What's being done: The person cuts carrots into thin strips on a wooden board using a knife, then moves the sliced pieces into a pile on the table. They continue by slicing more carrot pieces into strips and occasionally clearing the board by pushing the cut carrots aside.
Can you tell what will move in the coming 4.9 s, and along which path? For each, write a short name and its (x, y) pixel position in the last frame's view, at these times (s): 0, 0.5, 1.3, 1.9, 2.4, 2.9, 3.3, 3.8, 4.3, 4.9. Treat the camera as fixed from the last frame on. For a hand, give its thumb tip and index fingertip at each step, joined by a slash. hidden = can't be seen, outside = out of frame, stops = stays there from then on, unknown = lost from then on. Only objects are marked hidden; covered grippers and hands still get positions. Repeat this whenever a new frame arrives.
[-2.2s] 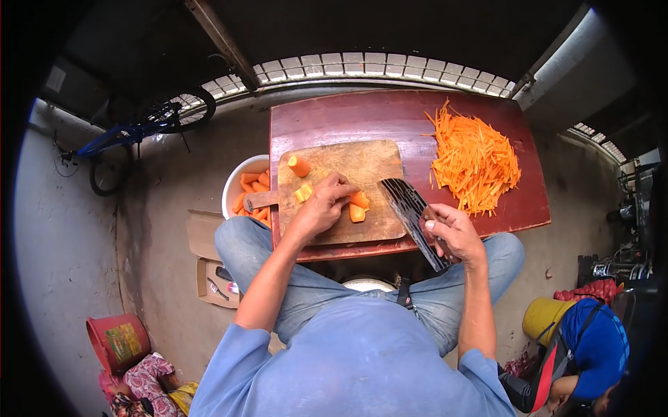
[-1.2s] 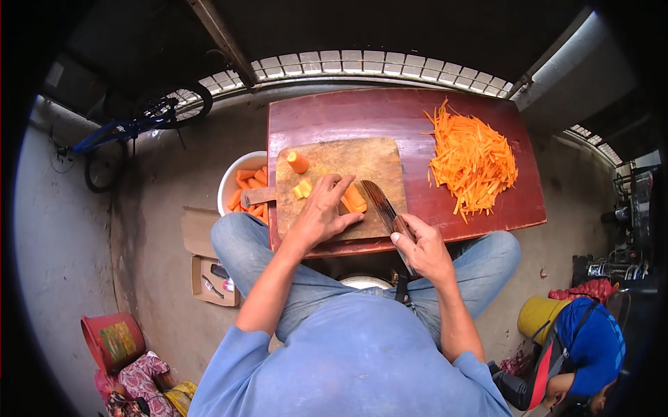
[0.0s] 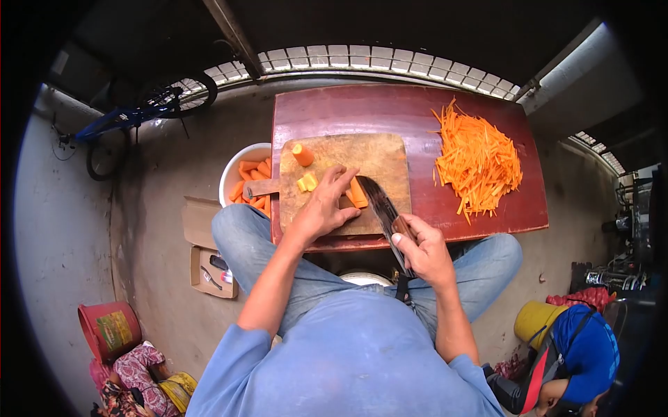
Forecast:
cleaver with wooden handle: (386, 213) (392, 214) (386, 209) (461, 199) (422, 202) (398, 223) (404, 222) (392, 219) (390, 217) (380, 211)
bunch of carrot slices: (356, 193) (358, 192) (354, 192) (355, 197) (355, 201) (355, 201) (370, 193) (361, 199) stops
left hand: (355, 213)/(356, 168) (351, 213)/(352, 168) (356, 207)/(347, 165) (354, 216)/(360, 175) (357, 220)/(357, 179) (358, 218)/(357, 177) (371, 209)/(374, 169) (361, 214)/(359, 186) (365, 216)/(364, 193) (364, 215)/(365, 195)
right hand: (394, 235)/(394, 221) (398, 235)/(398, 220) (395, 230)/(396, 216) (465, 207)/(461, 200) (430, 210)/(425, 205) (405, 240)/(404, 228) (409, 239)/(410, 225) (399, 244)/(399, 229) (395, 242)/(400, 224) (382, 233)/(389, 220)

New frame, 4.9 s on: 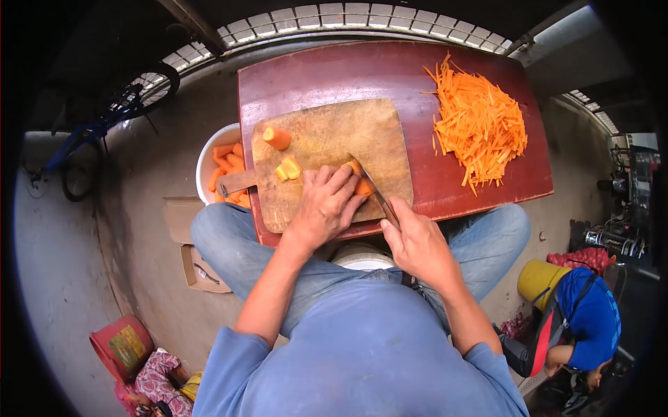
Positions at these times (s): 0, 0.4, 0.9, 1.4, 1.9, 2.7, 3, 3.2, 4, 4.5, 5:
cleaver with wooden handle: (379, 197) (380, 201) (374, 192) (369, 184) (369, 183) (364, 178) (369, 191) (366, 185) (360, 186) (366, 188) (367, 189)
right hand: (383, 225)/(390, 207) (386, 227)/(392, 211) (380, 221)/(384, 203) (378, 212)/(381, 193) (378, 208)/(382, 193) (373, 203)/(377, 186) (380, 217)/(381, 201) (378, 210)/(381, 191) (366, 212)/(371, 194) (376, 221)/(381, 198) (375, 217)/(378, 199)

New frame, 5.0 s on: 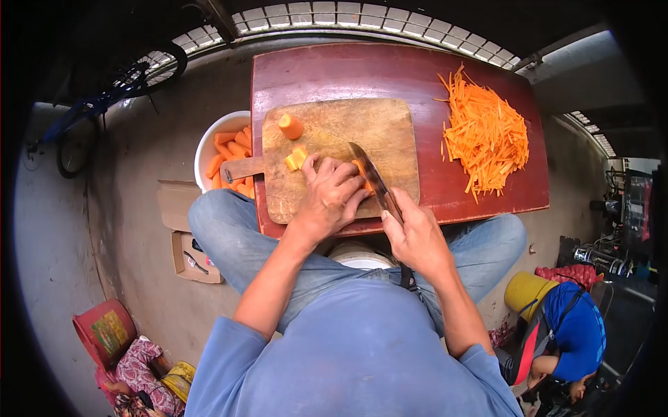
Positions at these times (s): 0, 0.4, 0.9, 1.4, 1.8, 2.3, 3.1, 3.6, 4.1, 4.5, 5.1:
cleaver with wooden handle: (379, 187) (374, 182) (376, 189) (378, 193) (377, 196) (377, 194) (394, 193) (380, 200) (379, 208) (375, 206) (365, 197)
left hand: (365, 192)/(365, 182) (362, 194)/(363, 183) (364, 193)/(364, 183) (364, 194)/(364, 183) (361, 194)/(363, 184) (361, 194)/(362, 185) (347, 194)/(353, 170) (351, 191)/(349, 167) (353, 195)/(351, 179) (352, 197)/(352, 186) (351, 196)/(352, 185)
right hand: (385, 214)/(389, 198) (379, 206)/(384, 192) (384, 215)/(388, 200) (385, 219)/(389, 205) (383, 222)/(388, 208) (383, 221)/(390, 209) (398, 217)/(397, 205) (385, 226)/(389, 213) (383, 237)/(388, 221) (379, 234)/(384, 218) (371, 224)/(375, 206)

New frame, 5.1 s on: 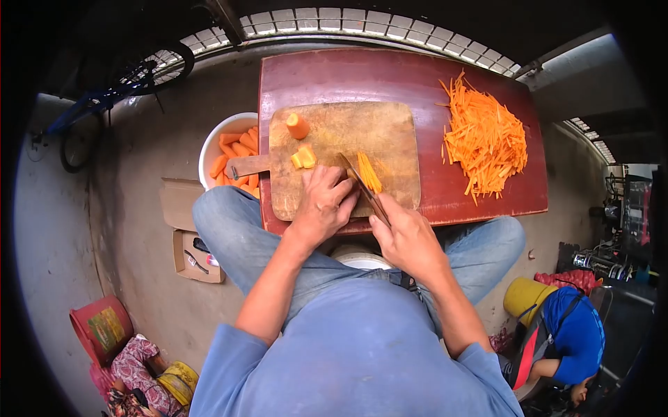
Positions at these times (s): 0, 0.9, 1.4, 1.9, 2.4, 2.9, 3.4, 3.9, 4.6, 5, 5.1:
cleaver with wooden handle: (368, 195) (366, 193) (363, 192) (363, 191) (360, 188) (361, 193) (355, 185) (357, 192) (355, 194) (350, 187) (352, 187)
right hand: (374, 221)/(378, 204) (376, 220)/(379, 208) (372, 217)/(376, 204) (368, 218)/(373, 201) (371, 212)/(371, 198) (367, 219)/(371, 204) (364, 207)/(367, 196) (366, 218)/(369, 204) (364, 217)/(366, 202) (362, 213)/(364, 199) (362, 212)/(363, 197)

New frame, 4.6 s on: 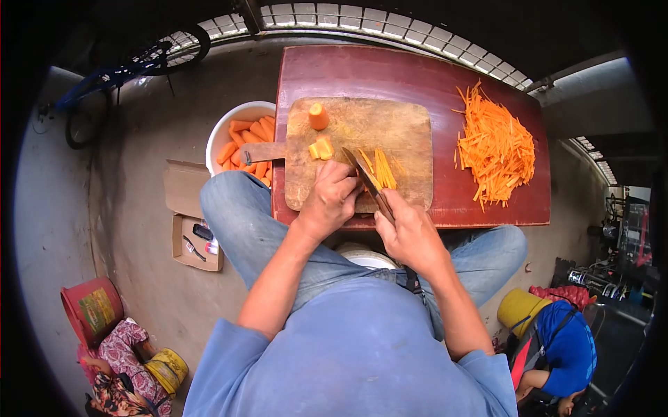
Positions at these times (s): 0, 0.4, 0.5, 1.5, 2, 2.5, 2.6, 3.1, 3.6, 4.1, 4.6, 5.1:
cleaver with wooden handle: (372, 189) (368, 182) (369, 182) (371, 186) (393, 191) (403, 212) (399, 212) (396, 208) (407, 208) (412, 208) (428, 205) (387, 207)
bunch of carrot slices: (377, 172) (376, 170) (377, 169) (376, 170) (375, 171) (380, 176) (378, 171) (379, 171) (377, 168) (379, 171) (378, 174) (363, 173)
left hand: (358, 189)/(361, 184) (358, 188)/(360, 183) (358, 188)/(360, 183) (354, 185)/(357, 180) (354, 180)/(356, 174) (378, 186)/(389, 163) (379, 179)/(388, 155) (381, 174)/(392, 152) (374, 179)/(374, 157) (347, 158)/(352, 144) (355, 186)/(351, 157) (357, 178)/(357, 156)
right hand: (379, 213)/(382, 198) (378, 209)/(380, 195) (378, 207)/(380, 193) (383, 212)/(386, 204) (399, 217)/(401, 196) (406, 234)/(402, 214) (405, 237)/(401, 217) (402, 237)/(397, 214) (413, 240)/(408, 216) (426, 240)/(428, 216) (447, 204)/(437, 205) (400, 206)/(391, 208)

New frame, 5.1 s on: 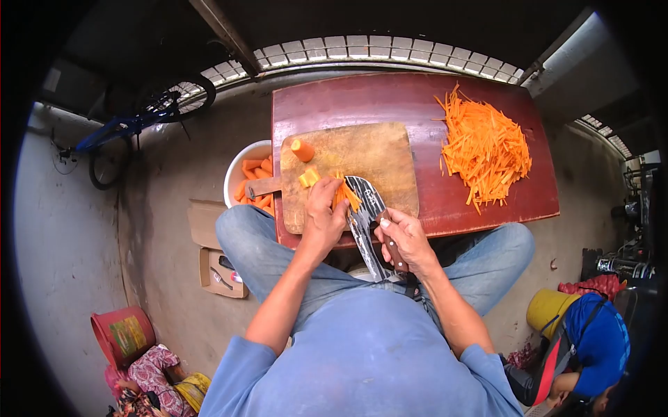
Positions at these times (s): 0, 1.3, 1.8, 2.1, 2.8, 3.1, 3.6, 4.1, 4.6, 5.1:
cleaver with wooden handle: (371, 222) (526, 174) (533, 178) (517, 181) (401, 217) (412, 218) (406, 226) (409, 228) (408, 226) (403, 223)
bunch of carrot slices: (347, 194) (502, 144) hidden hidden hidden hidden hidden hidden hidden hidden
small carrot offcut: (305, 180) (305, 180) (305, 180) (305, 180) (332, 180) (364, 196) stops
small carrot offcut: (312, 177) (312, 177) (312, 177) (312, 177) (312, 177) (312, 177) (340, 176) (358, 186) (360, 178) (359, 198)
left hand: (344, 200)/(340, 180) (500, 164)/(512, 149) (496, 163)/(503, 152) (453, 189)/(470, 184) (329, 191)/(326, 171) (356, 200)/(356, 183) (342, 185)/(337, 168) (358, 189)/(357, 173) (352, 188)/(347, 186) (364, 209)/(361, 200)
right hand: (382, 219)/(376, 223) (532, 177)/(528, 172) (535, 181)/(533, 173) (536, 194)/(529, 187) (412, 226)/(406, 215) (419, 231)/(416, 214) (414, 246)/(412, 231) (417, 243)/(413, 228) (415, 245)/(413, 233) (409, 243)/(409, 227)

